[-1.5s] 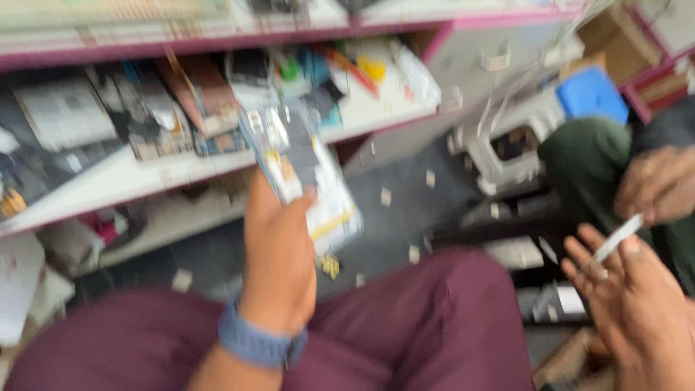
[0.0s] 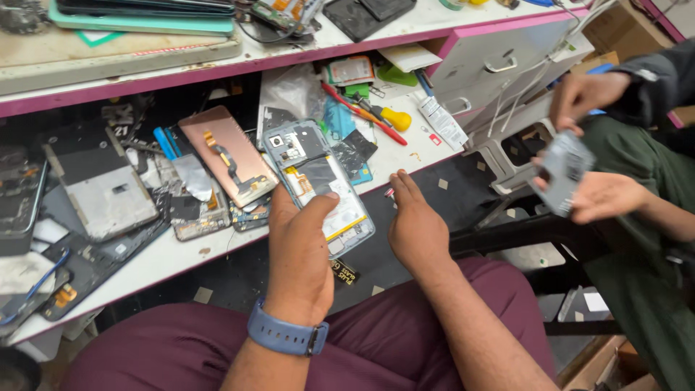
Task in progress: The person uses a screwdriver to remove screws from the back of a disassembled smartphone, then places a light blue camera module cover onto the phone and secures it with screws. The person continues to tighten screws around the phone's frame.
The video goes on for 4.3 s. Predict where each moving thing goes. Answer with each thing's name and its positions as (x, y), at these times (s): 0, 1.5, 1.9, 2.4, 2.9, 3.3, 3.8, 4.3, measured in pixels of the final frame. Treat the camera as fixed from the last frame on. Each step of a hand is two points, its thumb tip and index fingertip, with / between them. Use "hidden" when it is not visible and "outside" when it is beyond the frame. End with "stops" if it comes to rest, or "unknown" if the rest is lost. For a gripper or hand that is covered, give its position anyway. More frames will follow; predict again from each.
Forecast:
opened light blue smartphone: (319, 189) (330, 180) (337, 186) (338, 195) (354, 196) (359, 198) (359, 198) (365, 203)
silver precision screwdriver with pink cap: (392, 195) (436, 215) (445, 221) (517, 214) (503, 156) (498, 158) (502, 157) (508, 155)
left hand: (332, 199)/(323, 160) (343, 190)/(333, 157) (352, 197)/(345, 167) (350, 205)/(340, 169) (365, 207)/(358, 175) (369, 208)/(363, 179) (370, 210)/(366, 181) (377, 212)/(368, 183)
right hand: (402, 210)/(395, 176) (437, 189)/(431, 189) (453, 193)/(446, 197) (527, 199)/(524, 186) (504, 151)/(514, 148) (501, 154)/(507, 150) (506, 153)/(513, 150) (513, 154)/(521, 146)

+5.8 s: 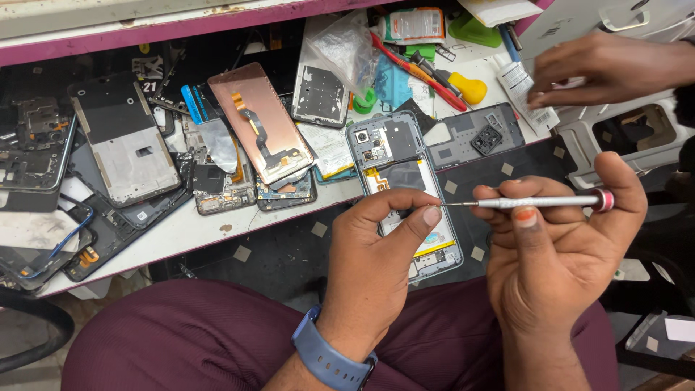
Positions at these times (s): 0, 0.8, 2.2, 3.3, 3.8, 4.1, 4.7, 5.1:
opened light blue smartphone: (404, 193) (402, 193) (434, 214) (429, 225) (431, 229) (437, 217) (431, 195) (430, 195)
silver precision screwdriver with pink cap: (530, 202) (532, 208) (505, 205) (490, 187) (488, 189) (540, 183) (561, 203) (559, 203)
left hand: (437, 213)/(439, 205) (438, 216)/(438, 207) (454, 244)/(454, 240) (449, 251)/(449, 247) (451, 256)/(449, 252) (455, 235)/(454, 230) (463, 220)/(462, 211) (463, 221)/(460, 210)
right hand: (525, 202)/(599, 163) (521, 202)/(596, 173) (492, 207)/(561, 190) (474, 190)/(511, 165) (466, 183)/(498, 157) (526, 175)/(623, 139) (560, 201)/(621, 178) (560, 200)/(617, 180)

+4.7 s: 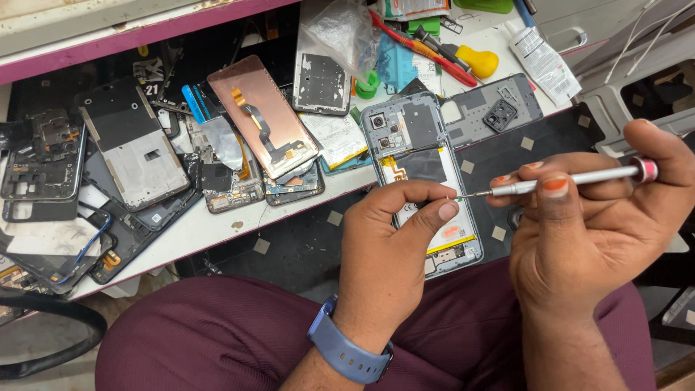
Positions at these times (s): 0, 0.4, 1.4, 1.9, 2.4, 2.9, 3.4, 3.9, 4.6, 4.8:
opened light blue smartphone: (421, 182) (420, 182) (424, 183) (420, 184) (431, 196) (431, 197) (431, 196) (430, 197) (421, 203) (420, 201)
silver precision screwdriver with pink cap: (557, 181) (556, 181) (559, 184) (549, 177) (568, 171) (557, 171) (552, 161) (553, 159) (520, 164) (520, 164)
left hand: (454, 206)/(454, 196) (455, 207)/(452, 196) (456, 210)/(453, 201) (454, 209)/(451, 200) (462, 219)/(460, 210) (460, 216)/(458, 208) (460, 216)/(458, 207) (461, 216)/(459, 207) (451, 219)/(447, 210) (448, 216)/(445, 202)
right hand: (555, 179)/(621, 150) (556, 178)/(617, 152) (553, 171)/(620, 151) (525, 184)/(624, 126) (536, 185)/(657, 152) (532, 180)/(616, 163) (536, 159)/(616, 133) (536, 156)/(614, 131) (515, 166)/(557, 141) (509, 166)/(550, 143)

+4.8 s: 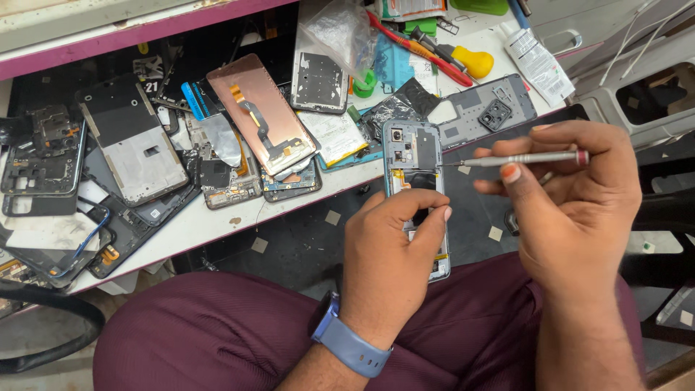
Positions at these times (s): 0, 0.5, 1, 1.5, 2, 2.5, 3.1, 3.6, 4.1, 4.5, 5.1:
opened light blue smartphone: (417, 198) (425, 203) (429, 206) (431, 195) (429, 190) (441, 199) (445, 202) (435, 212) (432, 213) (427, 213) (422, 214)
silver precision screwdriver with pink cap: (516, 160) (526, 164) (525, 164) (573, 184) (565, 186) (574, 191) (541, 185) (514, 180) (509, 177) (502, 177) (588, 130)
left hand: (445, 212)/(442, 198) (452, 217)/(453, 205) (455, 219)/(455, 207) (463, 214)/(457, 201) (462, 213)/(457, 200) (478, 227)/(467, 204) (476, 228)/(469, 209) (462, 231)/(458, 213) (458, 233)/(453, 215) (454, 234)/(449, 217) (441, 218)/(442, 204)
right hand: (506, 162)/(546, 139) (505, 156)/(555, 130) (503, 154)/(553, 120) (545, 179)/outside (530, 190)/(647, 149) (526, 200)/(670, 165) (506, 181)/(626, 161) (499, 179)/(545, 154) (498, 172)/(537, 151) (483, 169)/(523, 150) (613, 132)/(612, 129)

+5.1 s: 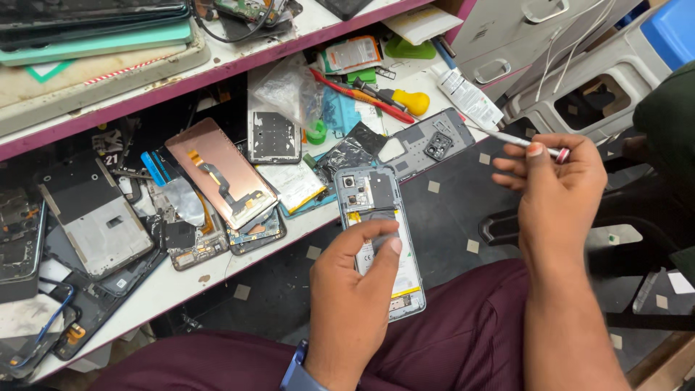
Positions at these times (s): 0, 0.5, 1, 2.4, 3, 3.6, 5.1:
opened light blue smartphone: (379, 241) (381, 241) (368, 244) (362, 223) (371, 230) (404, 252) (409, 267)
silver precision screwdriver with pink cap: (516, 141) (505, 142) (498, 143) (460, 201) (449, 207) (473, 198) (459, 191)
left hand: (396, 243)/(397, 229) (392, 239)/(379, 206) (383, 241)/(365, 214) (395, 234)/(396, 224) (404, 243)/(399, 232) (425, 267)/(423, 259) (426, 278)/(427, 276)
right hand: (536, 141)/(535, 138) (521, 145)/(521, 141) (516, 143)/(514, 140) (493, 190)/(491, 192) (451, 214)/(499, 147) (461, 199)/(514, 177) (442, 186)/(477, 168)

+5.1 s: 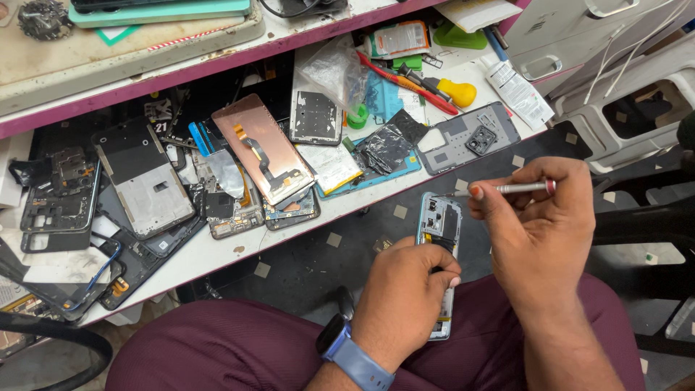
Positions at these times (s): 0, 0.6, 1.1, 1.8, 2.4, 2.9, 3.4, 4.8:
opened light blue smartphone: (438, 262) (422, 230) (420, 228) (415, 228) (430, 247) (429, 250) (426, 255) (417, 244)
silver precision screwdriver with pink cap: (500, 190) (528, 210) (531, 206) (513, 203) (494, 206) (479, 203) (471, 201) (526, 159)
left hand: (455, 274)/(455, 273) (445, 229)/(444, 223) (441, 231)/(442, 224) (436, 227)/(439, 219) (444, 260)/(454, 241) (438, 264)/(451, 248) (437, 273)/(445, 254) (435, 246)/(436, 232)
right hand: (482, 184)/(522, 168) (526, 197)/(585, 175) (531, 196)/(588, 174) (489, 208)/(564, 172) (471, 209)/(544, 172) (469, 204)/(510, 175) (469, 204)/(494, 188) (487, 158)/(512, 132)

